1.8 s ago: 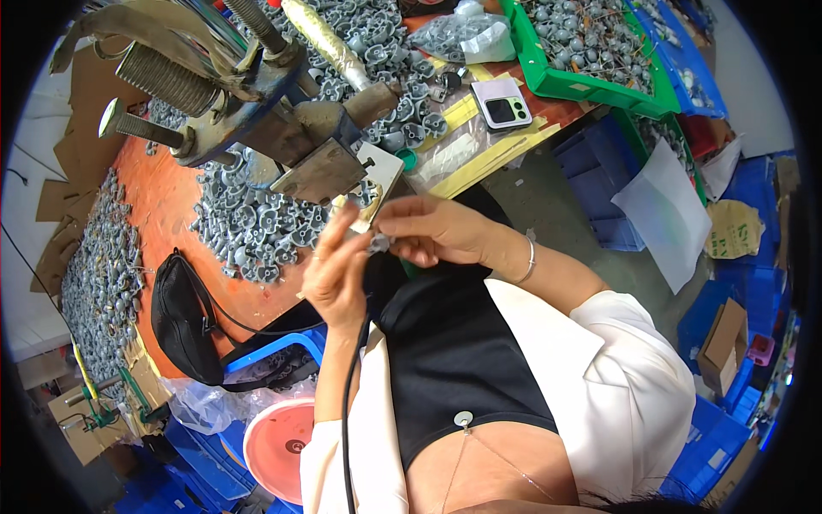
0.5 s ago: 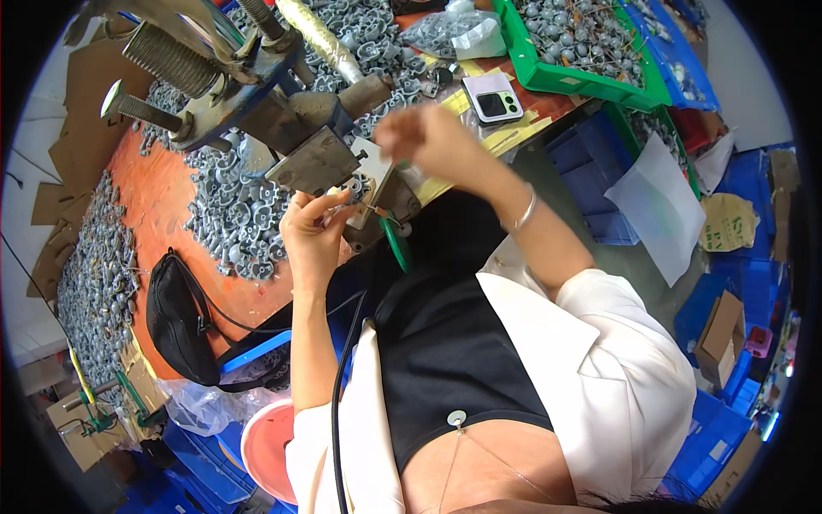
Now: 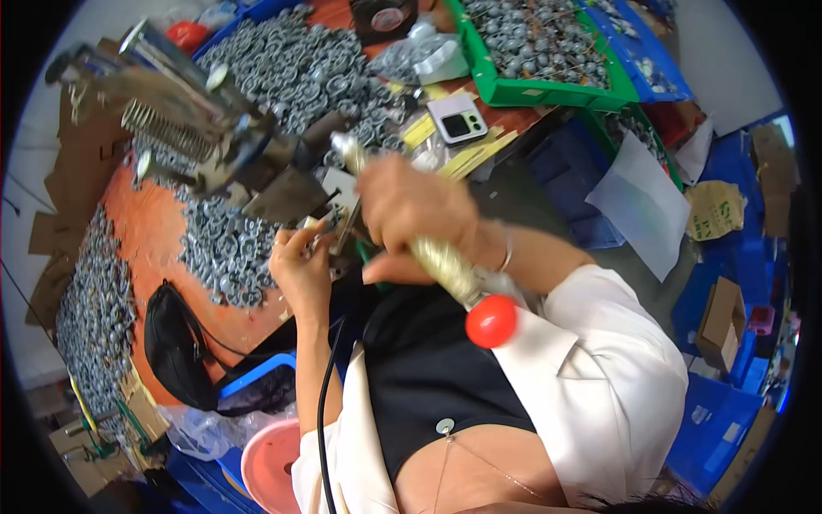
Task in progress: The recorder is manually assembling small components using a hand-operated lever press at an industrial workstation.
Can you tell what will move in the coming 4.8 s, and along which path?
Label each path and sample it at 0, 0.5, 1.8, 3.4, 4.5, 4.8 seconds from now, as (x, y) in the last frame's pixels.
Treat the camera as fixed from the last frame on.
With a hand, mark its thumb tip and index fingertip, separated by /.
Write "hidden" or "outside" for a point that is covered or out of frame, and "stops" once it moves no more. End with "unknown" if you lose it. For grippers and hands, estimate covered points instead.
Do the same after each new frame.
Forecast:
press lever with red knob: (417, 238) (276, 124) stops
gray plastic shell with wire: (327, 224) (360, 314) hidden hidden hidden hidden
wire with gray ball: hidden hidden (467, 190) (309, 271) (307, 261) (309, 274)
gray plastic half shell: hidden hidden hidden (284, 247) (300, 256) (316, 271)
left hand: (329, 238)/(321, 223) (303, 303)/(323, 317) (195, 244)/(187, 231) (282, 261)/(282, 245) (301, 279)/(295, 266) (311, 276)/(302, 262)
right hand: (367, 276)/(384, 243) (482, 2)/outside (501, 118)/(502, 142) (325, 274)/(345, 290) (313, 271)/(318, 284) (329, 271)/(335, 267)

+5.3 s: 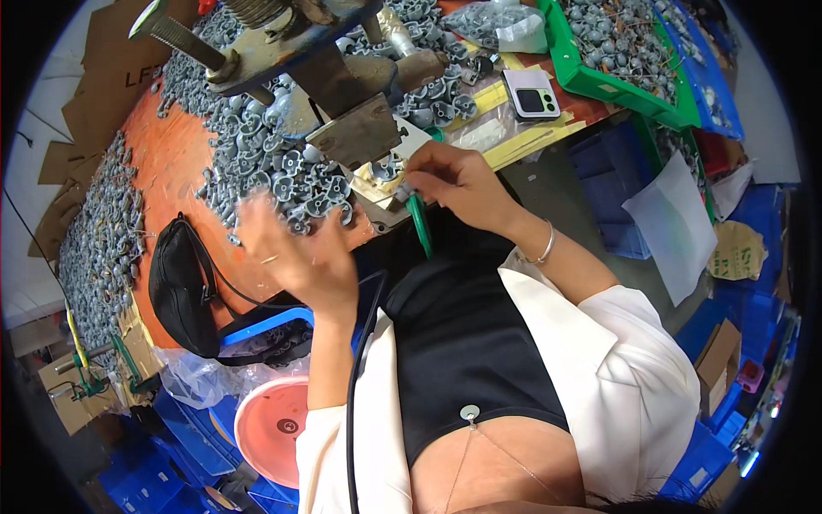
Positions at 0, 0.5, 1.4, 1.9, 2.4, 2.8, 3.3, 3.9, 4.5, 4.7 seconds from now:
press lever with red knob: (392, 28) (392, 28) (517, 193) (397, 40) stops
wire with gray ball: (406, 193) (391, 174) (402, 179) (323, 193) hidden hidden hidden hidden hidden hidden
gray plastic half shell: (405, 191) (386, 168) (387, 173) (265, 214) hidden hidden hidden hidden hidden hidden
gray plastic half shell: (384, 170) (384, 173) (388, 176) (266, 216) hidden hidden hidden hidden hidden hidden
wire with gray ball: hidden hidden hidden hidden hidden hidden hidden (521, 194) (497, 208) (438, 181)
gray plastic half shell: hidden hidden hidden hidden hidden (265, 207) (301, 178) (392, 160) (384, 172) (384, 172)
left hand: (329, 202)/(289, 191) (382, 183)/(372, 171) (386, 184)/(378, 172) (215, 222)/(230, 222) (245, 224)/(236, 217) (262, 214)/(256, 195) (297, 191)/(283, 171) (406, 170)/(379, 152) (305, 214)/(305, 195) (289, 211)/(281, 191)
right hand: (412, 181)/(411, 177) (401, 182)/(398, 156) (490, 217)/(511, 179) outside unknown

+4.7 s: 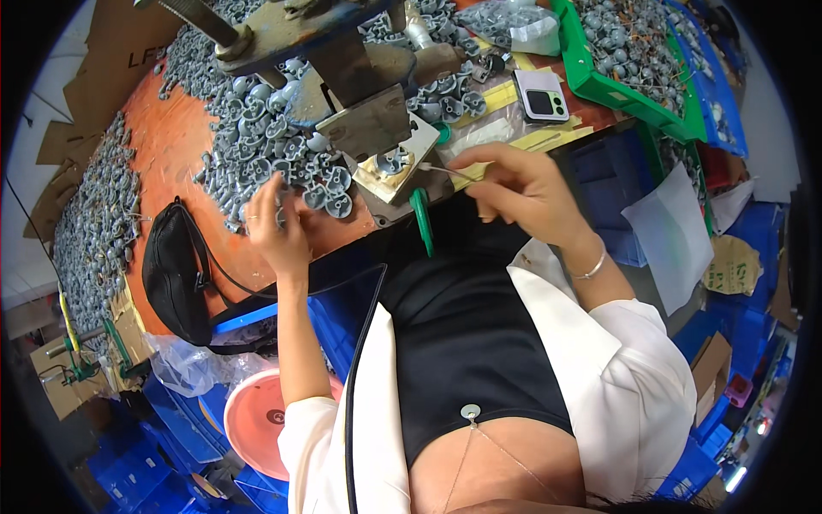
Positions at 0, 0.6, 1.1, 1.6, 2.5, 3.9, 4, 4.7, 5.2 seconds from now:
press lever with red knob: (416, 31) (416, 31) (416, 31) (416, 31) outside (422, 14) stops
wire with gray ball: (452, 172) (387, 195) (377, 204) (450, 204) (432, 171) hidden hidden hidden hidden
gray plastic half shell: (389, 164) (389, 164) (389, 164) (389, 164) (416, 153) hidden hidden hidden hidden
gray plastic half shell: (280, 206) (348, 189) (382, 203) (421, 168) (413, 147) hidden hidden hidden hidden
wire with gray ball: hidden hidden hidden hidden hidden (647, 81) (640, 74) (539, 168) (449, 180)
left hand: (292, 194)/(284, 173) (353, 206)/(333, 179) (384, 217)/(373, 191) (319, 193)/(291, 177) (405, 169)/(401, 154) (254, 189)/(239, 167) (291, 182)/(281, 157) (401, 168)/(387, 140) (289, 190)/(290, 171)
right hand: (471, 192)/(462, 186) (406, 207)/(428, 214) (400, 209)/(411, 218) (421, 171)/(425, 166) outside (684, 52)/(672, 47) (687, 45)/(672, 31) (613, 133)/(583, 151) (486, 202)/(475, 209)

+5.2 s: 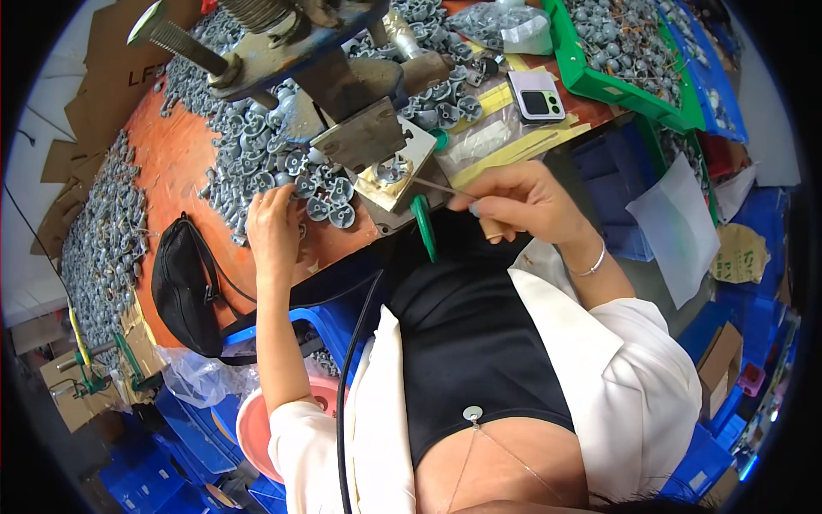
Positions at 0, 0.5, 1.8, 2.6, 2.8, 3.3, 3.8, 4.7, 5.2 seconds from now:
press lever with red knob: (401, 32) (401, 32) (401, 32) outside outside (417, 31) stops
wire with gray ball: (443, 189) (378, 204) (400, 173) (427, 189) (427, 191) (428, 206) hidden hidden hidden
gray plastic half shell: (390, 171) (390, 171) (391, 171) (408, 161) (408, 160) (429, 200) hidden hidden hidden
gray plastic half shell: (283, 188) (338, 190) (395, 167) (408, 157) (407, 156) (422, 198) hidden hidden hidden
wire with gray ball: hidden hidden hidden hidden hidden hidden hidden (592, 78) (516, 231)
left hand: (291, 202)/(291, 184) (330, 201)/(323, 172) (387, 186)/(376, 174) (402, 176)/(397, 164) (400, 177)/(394, 164) (416, 217)/(417, 230) (169, 217)/(154, 214) (404, 185)/(382, 165) (307, 169)/(305, 163)
right hand: (480, 210)/(469, 217) (410, 212)/(427, 219) (407, 182)/(407, 154) outside (489, 33)/(487, 10) outside unknown

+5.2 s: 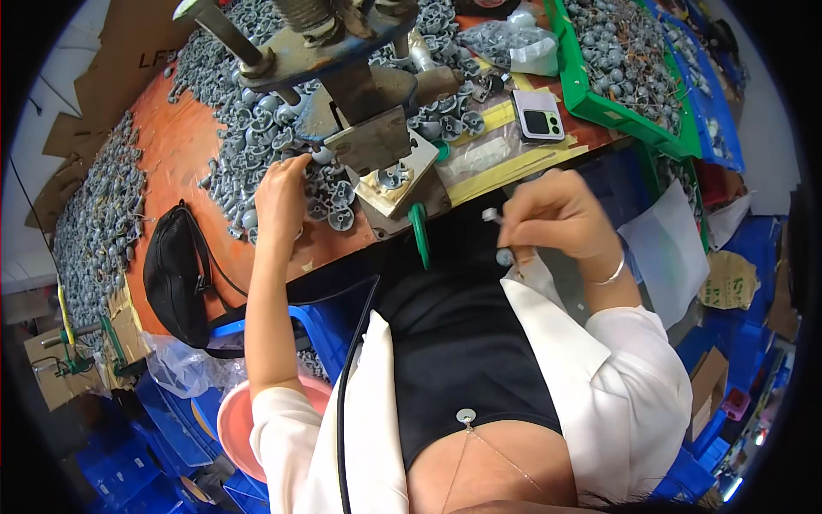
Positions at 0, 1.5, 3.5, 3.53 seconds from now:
press lever with red knob: (419, 51) (419, 51) (517, 213) (513, 208)
wire with gray ball: (502, 239) (386, 210) hidden hidden
gray plastic half shell: (317, 155) (379, 212) (394, 172) (394, 172)
left hand: (303, 174)/(301, 168) (380, 225)/(375, 200) (390, 187)/(386, 175) (385, 189)/(380, 179)
right hand: (514, 236)/(511, 237) (406, 214)/(412, 216) (497, 202)/(522, 183) (508, 167)/(529, 143)

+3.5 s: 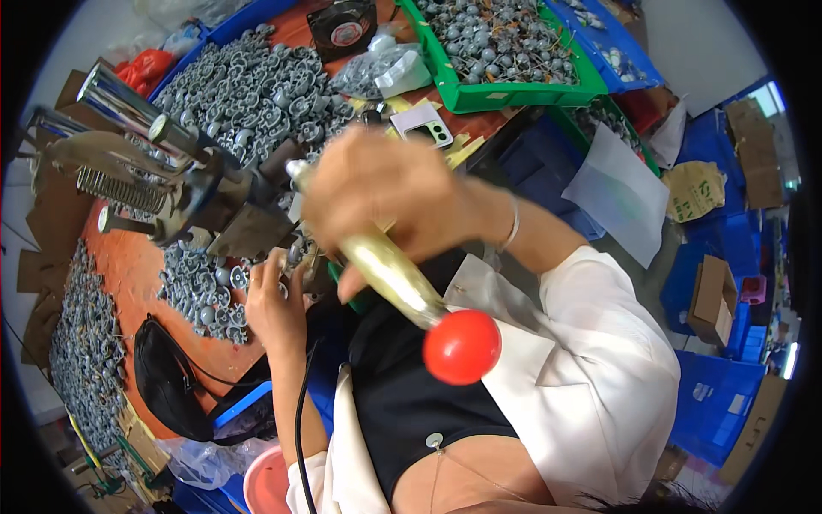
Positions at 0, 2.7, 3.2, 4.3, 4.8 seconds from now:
press lever with red knob: (379, 261) (234, 155) stops
wire with gray ball: hidden hidden (289, 290) (338, 287) (294, 265)
gray plastic half shell: hidden (227, 267) (262, 285) (307, 270) (288, 262)
left hand: (292, 269)/(284, 262) (231, 270)/(224, 264) (263, 298)/(248, 285) (235, 319)/(224, 312) (293, 278)/(280, 267)
right hand: (335, 241)/(340, 212) outside (313, 291)/(323, 288) (309, 265)/(311, 262) (299, 266)/(303, 254)

